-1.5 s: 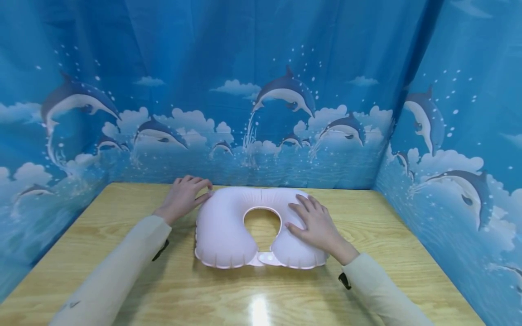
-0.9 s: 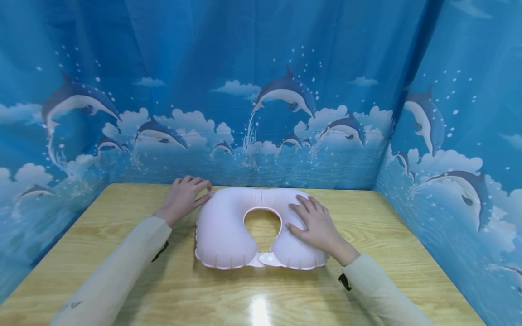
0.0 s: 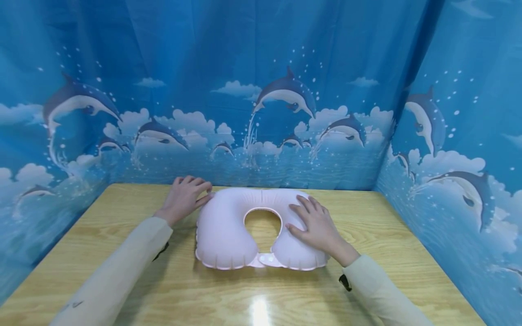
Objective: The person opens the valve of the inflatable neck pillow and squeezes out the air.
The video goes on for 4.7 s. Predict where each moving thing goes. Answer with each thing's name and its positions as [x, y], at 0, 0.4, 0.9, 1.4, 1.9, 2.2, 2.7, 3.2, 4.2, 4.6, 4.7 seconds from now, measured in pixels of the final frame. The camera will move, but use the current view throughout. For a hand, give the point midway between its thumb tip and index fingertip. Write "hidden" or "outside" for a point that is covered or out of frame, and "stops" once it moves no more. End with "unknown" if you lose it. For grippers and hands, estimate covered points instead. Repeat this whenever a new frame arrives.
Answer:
left hand: [210, 195] [210, 195] [207, 197] [210, 195] [211, 199] [212, 201] [213, 206] [213, 207] stops
right hand: [288, 216] [288, 216] [287, 217] [287, 218] [286, 218] [284, 217] [269, 207] [248, 203] [225, 204] stops

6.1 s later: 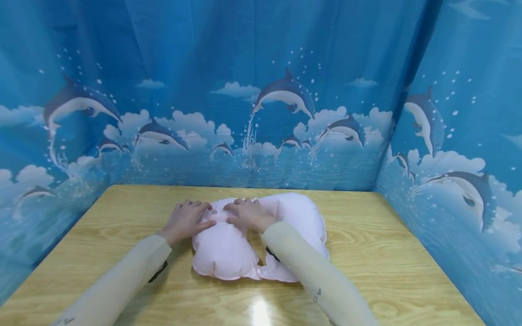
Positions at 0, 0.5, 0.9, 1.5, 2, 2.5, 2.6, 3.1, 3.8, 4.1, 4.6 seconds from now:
right hand: [223, 215] [223, 216] [223, 217] [224, 219] [224, 221] [224, 222] [225, 222] [227, 220] [246, 205] [266, 207] [278, 216]

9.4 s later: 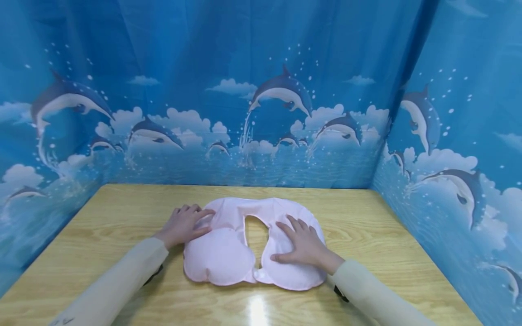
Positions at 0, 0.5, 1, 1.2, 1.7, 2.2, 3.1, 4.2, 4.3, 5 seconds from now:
right hand: [274, 239] [273, 244] [271, 245] [271, 246] [269, 245] [266, 244] [245, 241] stops

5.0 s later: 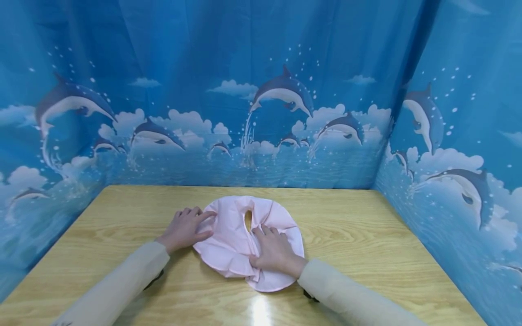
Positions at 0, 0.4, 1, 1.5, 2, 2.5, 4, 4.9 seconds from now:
right hand: [250, 243] [247, 241] [236, 253] [240, 253] [244, 252] [246, 251] [258, 249] [260, 248]

